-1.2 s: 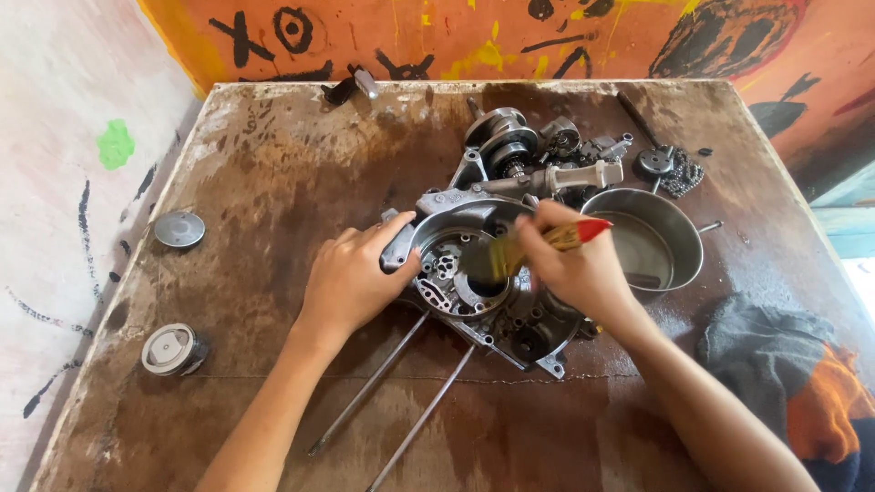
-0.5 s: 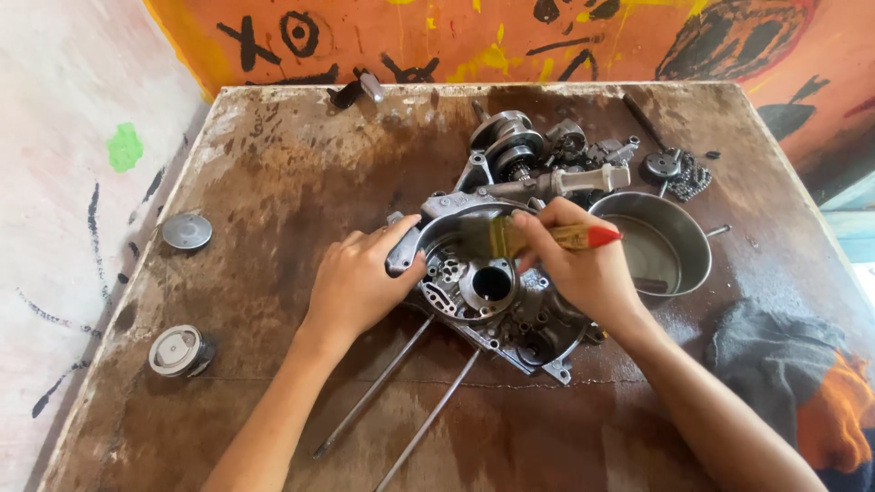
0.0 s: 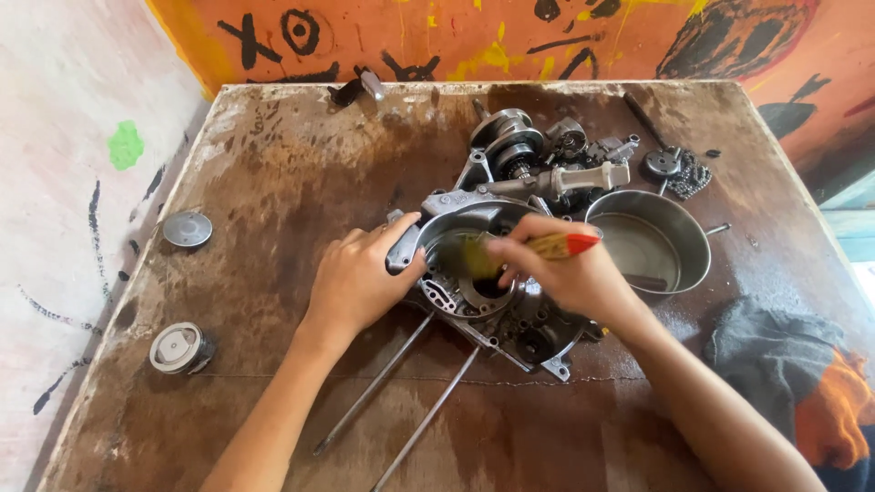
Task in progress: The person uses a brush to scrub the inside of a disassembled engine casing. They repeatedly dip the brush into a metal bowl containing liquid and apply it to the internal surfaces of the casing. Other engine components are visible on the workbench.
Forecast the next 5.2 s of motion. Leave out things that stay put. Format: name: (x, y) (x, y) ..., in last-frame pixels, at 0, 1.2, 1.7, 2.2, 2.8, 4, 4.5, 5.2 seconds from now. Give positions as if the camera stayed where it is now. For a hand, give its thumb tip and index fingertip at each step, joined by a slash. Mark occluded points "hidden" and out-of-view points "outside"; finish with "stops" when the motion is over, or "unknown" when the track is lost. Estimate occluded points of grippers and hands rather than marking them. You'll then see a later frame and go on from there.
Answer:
wooden paintbrush with red tip: (520, 251) (512, 251) (500, 271) (512, 231) (514, 234) (520, 246) (543, 244) (533, 264)
left hand: (421, 257)/(416, 214) (420, 257)/(416, 212) (421, 252)/(413, 216) (384, 224)/(395, 200) (390, 224)/(396, 203) (398, 227)/(395, 206) (400, 228)/(397, 206) (404, 232)/(399, 206)
right hand: (496, 250)/(503, 260) (492, 254)/(495, 246) (482, 282)/(471, 264) (500, 246)/(495, 200) (503, 247)/(492, 212) (509, 248)/(501, 239) (530, 217)/(517, 237) (506, 252)/(522, 272)

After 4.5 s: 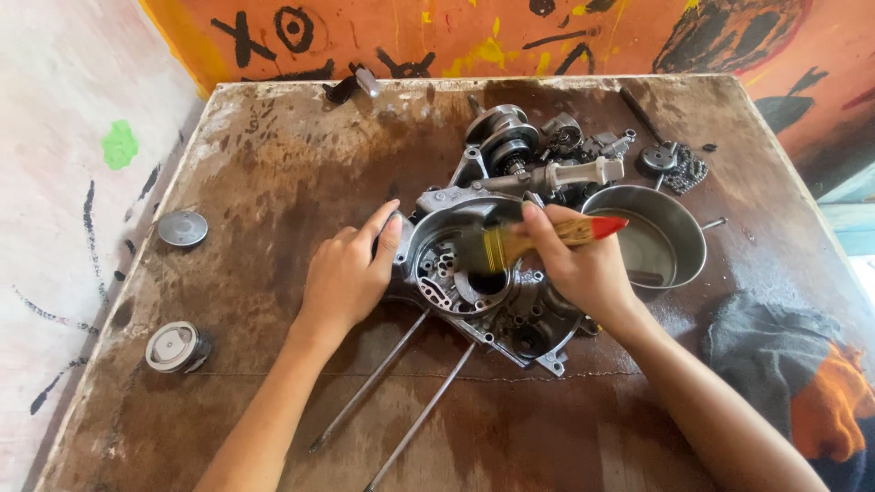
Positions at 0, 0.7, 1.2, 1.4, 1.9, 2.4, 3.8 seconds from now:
wooden paintbrush with red tip: (539, 241) (528, 261) (513, 254) (533, 235) (537, 241) (531, 248) (534, 248)
right hand: (525, 214)/(513, 233) (502, 249)/(517, 269) (494, 247)/(514, 259) (518, 222)/(519, 235) (521, 222)/(524, 242) (515, 233)/(524, 256) (518, 226)/(523, 252)

